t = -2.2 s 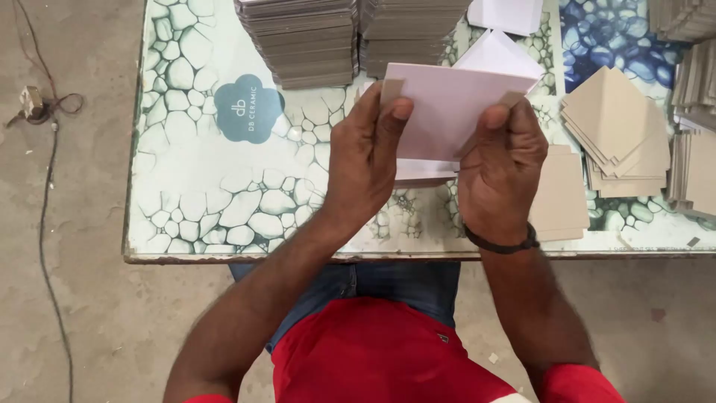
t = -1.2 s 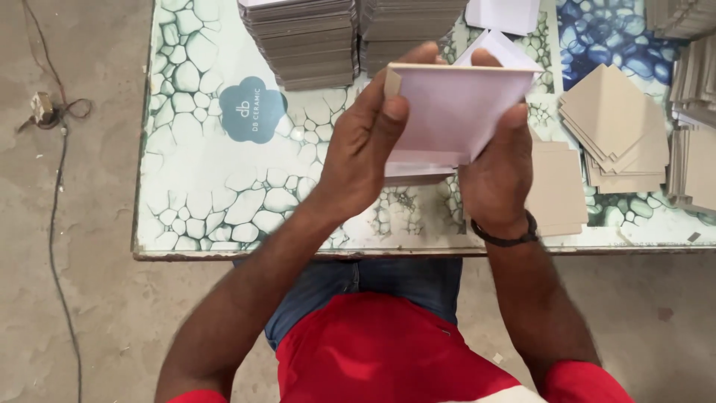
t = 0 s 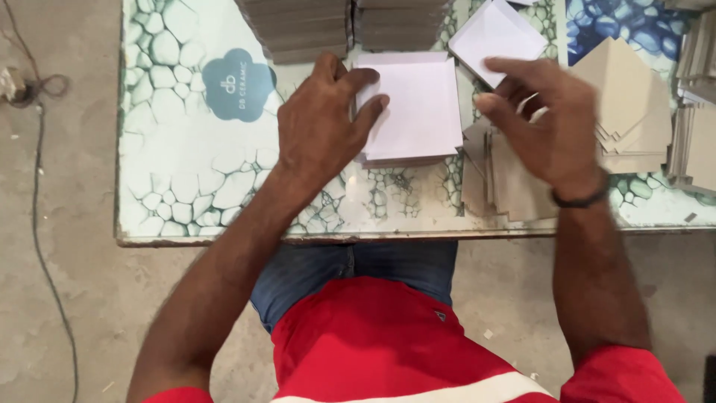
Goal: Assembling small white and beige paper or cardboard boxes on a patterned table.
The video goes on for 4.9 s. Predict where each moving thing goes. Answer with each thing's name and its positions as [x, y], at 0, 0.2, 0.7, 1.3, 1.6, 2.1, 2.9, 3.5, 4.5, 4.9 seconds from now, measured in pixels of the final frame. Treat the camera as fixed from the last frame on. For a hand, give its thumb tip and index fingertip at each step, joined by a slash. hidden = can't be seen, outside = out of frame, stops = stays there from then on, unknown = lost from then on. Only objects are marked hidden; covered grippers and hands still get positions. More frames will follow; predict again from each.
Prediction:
bunch of white and beige cardboard blanks: [531, 179] [531, 179] [554, 160] [490, 129] [461, 104] [463, 98] [473, 83] [413, 111] [415, 103] [415, 103]
bunch of white and beige cardboard blanks: hidden hidden hidden hidden [566, 171] [566, 171] [566, 171] [566, 171] [566, 171] [553, 158]
left hand: [383, 108]/[369, 86] [382, 100]/[372, 85] [441, 155]/[439, 97] [457, 109]/[448, 92] [382, 78]/[431, 35] [398, 87]/[410, 37] [424, 88]/[412, 31] [372, 101]/[354, 49] [388, 103]/[352, 56] [366, 96]/[325, 42]
right hand: [481, 102]/[492, 71] [514, 231]/[495, 129] [536, 226]/[533, 94] [531, 154]/[499, 116] [572, 113]/[517, 43] [535, 90]/[545, 66] [524, 103]/[540, 42] [442, 115]/[469, 62] [528, 230]/[506, 122] [547, 227]/[534, 109]

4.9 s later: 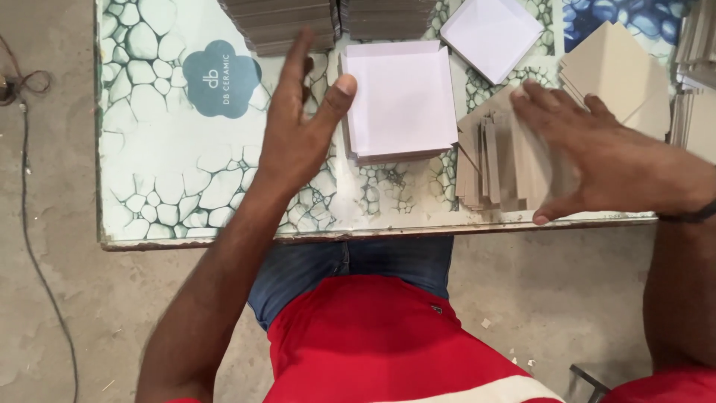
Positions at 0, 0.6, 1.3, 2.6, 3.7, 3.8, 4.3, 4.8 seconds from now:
bunch of white and beige cardboard blanks: [543, 157] [463, 110] [444, 94] [447, 70] [402, 104] [402, 104] [402, 104] hidden
bunch of white and beige cardboard blanks: hidden hidden [543, 175] [543, 175] [543, 175] [543, 175] [542, 157] [488, 105]
left hand: [347, 92]/[303, 34] [427, 97]/[424, 78] [388, 82]/[397, 49] [385, 45]/[385, 4] [377, 117]/[356, 84] [373, 114]/[354, 75] [427, 163]/[419, 71] [439, 104]/[447, 73]
right hand: [541, 220]/[525, 98] [526, 125]/[505, 96] [482, 108]/[504, 25] [505, 43]/outside [500, 139]/[510, 63] [515, 204]/[506, 93] [530, 215]/[524, 88] [532, 111]/[523, 92]

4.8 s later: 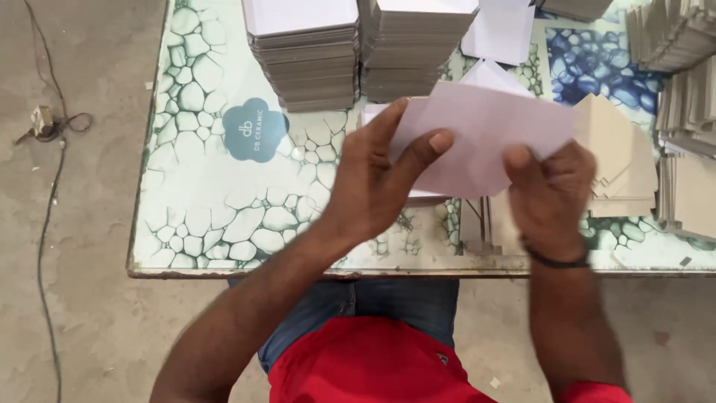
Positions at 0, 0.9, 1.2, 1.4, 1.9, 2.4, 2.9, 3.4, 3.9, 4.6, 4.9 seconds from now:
bunch of white and beige cardboard blanks: [483, 140] [442, 123] [448, 127] [458, 120] [439, 108] [412, 143] [411, 141] [411, 141] [411, 141] hidden hidden
bunch of white and beige cardboard blanks: hidden hidden [533, 199] [533, 199] [533, 199] [533, 199] [533, 199] [536, 183] [493, 150] [427, 117] [421, 168]
left hand: [444, 143]/[450, 121] [358, 97]/[391, 79] [419, 145]/[425, 125] [417, 135]/[388, 77] [405, 107]/[384, 55] [371, 130]/[361, 81] [378, 141]/[366, 126] [405, 164]/[398, 125] [442, 160]/[451, 125] [383, 117]/[403, 102] [420, 165]/[421, 130]
right hand: [521, 155]/[514, 140] [507, 114]/[524, 89] [492, 132]/[485, 92] [506, 143]/[520, 78] [484, 108]/[517, 61] [446, 144]/[461, 107] [503, 225]/[500, 136] [529, 247]/[523, 136] [530, 168]/[522, 137] [465, 137]/[492, 85] [455, 133]/[466, 118]

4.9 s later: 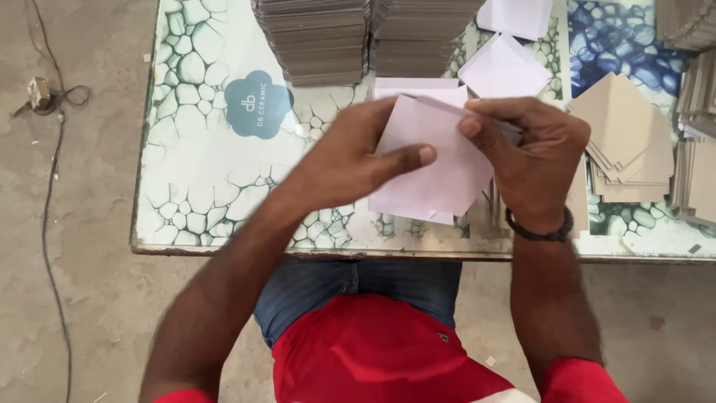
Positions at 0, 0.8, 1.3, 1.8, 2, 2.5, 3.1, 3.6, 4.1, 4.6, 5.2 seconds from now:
bunch of white and beige cardboard blanks: [434, 159] [470, 115] [426, 129] [422, 130] [422, 130] [422, 130] hidden hidden hidden hidden hidden
bunch of white and beige cardboard blanks: [554, 196] [554, 196] [554, 196] [554, 196] [554, 196] [545, 202] [488, 102] [465, 111] [477, 128] [476, 106] [427, 129]
left hand: [432, 154]/[434, 117] [444, 127]/[423, 54] [393, 110]/[367, 46] [374, 113]/[347, 76] [377, 115]/[362, 78] [498, 223]/[524, 133] [411, 133]/[387, 45] [389, 104]/[418, 85] [433, 120]/[436, 77] [436, 110]/[419, 45] [392, 112]/[377, 62]
right hand: [470, 119]/[483, 104] [499, 121]/[539, 61] [465, 119]/[478, 93] [508, 168]/[519, 99] [524, 254]/[511, 154] [552, 278]/[509, 148] [557, 147]/[546, 62] [523, 123]/[537, 91] [502, 131]/[515, 90] [506, 112]/[558, 53] [462, 128]/[480, 94]

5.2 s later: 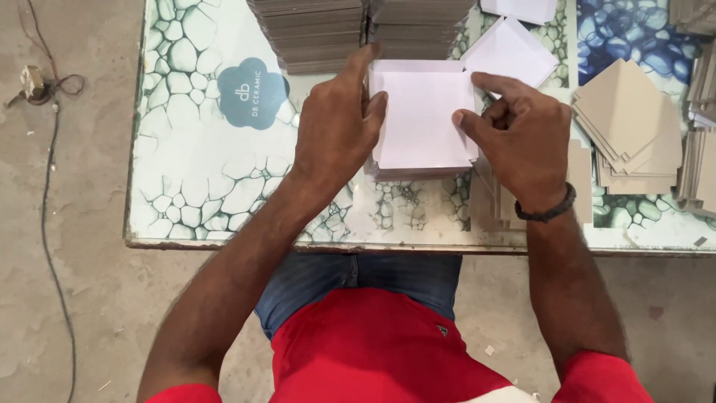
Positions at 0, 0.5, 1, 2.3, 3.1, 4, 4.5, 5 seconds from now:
bunch of white and beige cardboard blanks: [556, 186] [556, 186] [556, 186] [487, 116] [461, 98] [465, 97] [429, 108] [425, 107]
left hand: [386, 98]/[371, 44] [396, 132]/[379, 100] [389, 124]/[380, 96] [439, 108]/[445, 97] [382, 89]/[407, 80] [412, 95]/[414, 48] [386, 96]/[365, 29] [389, 104]/[377, 93]
right hand: [459, 114]/[478, 79] [514, 153]/[523, 97] [516, 229]/[506, 129] [533, 135]/[505, 104] [521, 104]/[544, 65] [512, 104]/[497, 68] [468, 96]/[487, 55] [521, 96]/[529, 65]

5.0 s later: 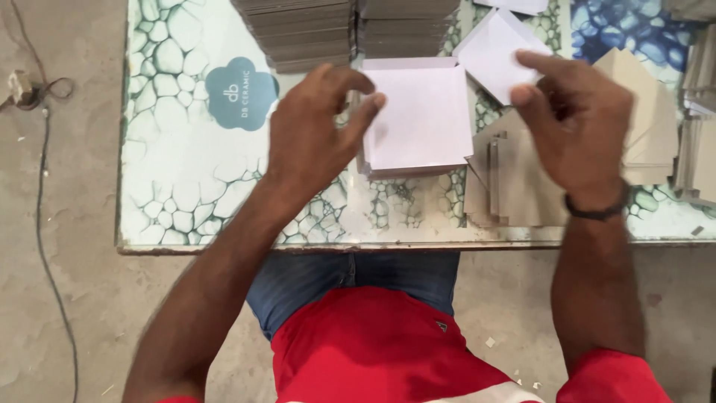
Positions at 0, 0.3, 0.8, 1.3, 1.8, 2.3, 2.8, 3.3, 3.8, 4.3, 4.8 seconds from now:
bunch of white and beige cardboard blanks: [535, 185] [535, 185] [536, 216] [460, 107] [449, 98] [450, 117] [460, 107] [444, 103] [439, 86] [419, 117] [415, 112]
left hand: [382, 105]/[370, 94] [354, 96]/[345, 97] [512, 239]/[567, 173] [384, 123]/[387, 40] [388, 108]/[411, 88] [401, 130]/[421, 74] [403, 117]/[386, 34] [384, 97]/[405, 89] [387, 91]/[362, 9] [390, 120]/[381, 79] [355, 100]/[347, 98]
right hand: [517, 93]/[525, 61] [522, 232]/[509, 132] [562, 289]/[505, 201] [516, 118]/[527, 68] [541, 110]/[497, 43] [534, 87]/[545, 64] [491, 122]/[545, 65] [538, 110]/[521, 39] [503, 68]/[540, 19] [460, 103]/[478, 59] [519, 204]/[524, 110]

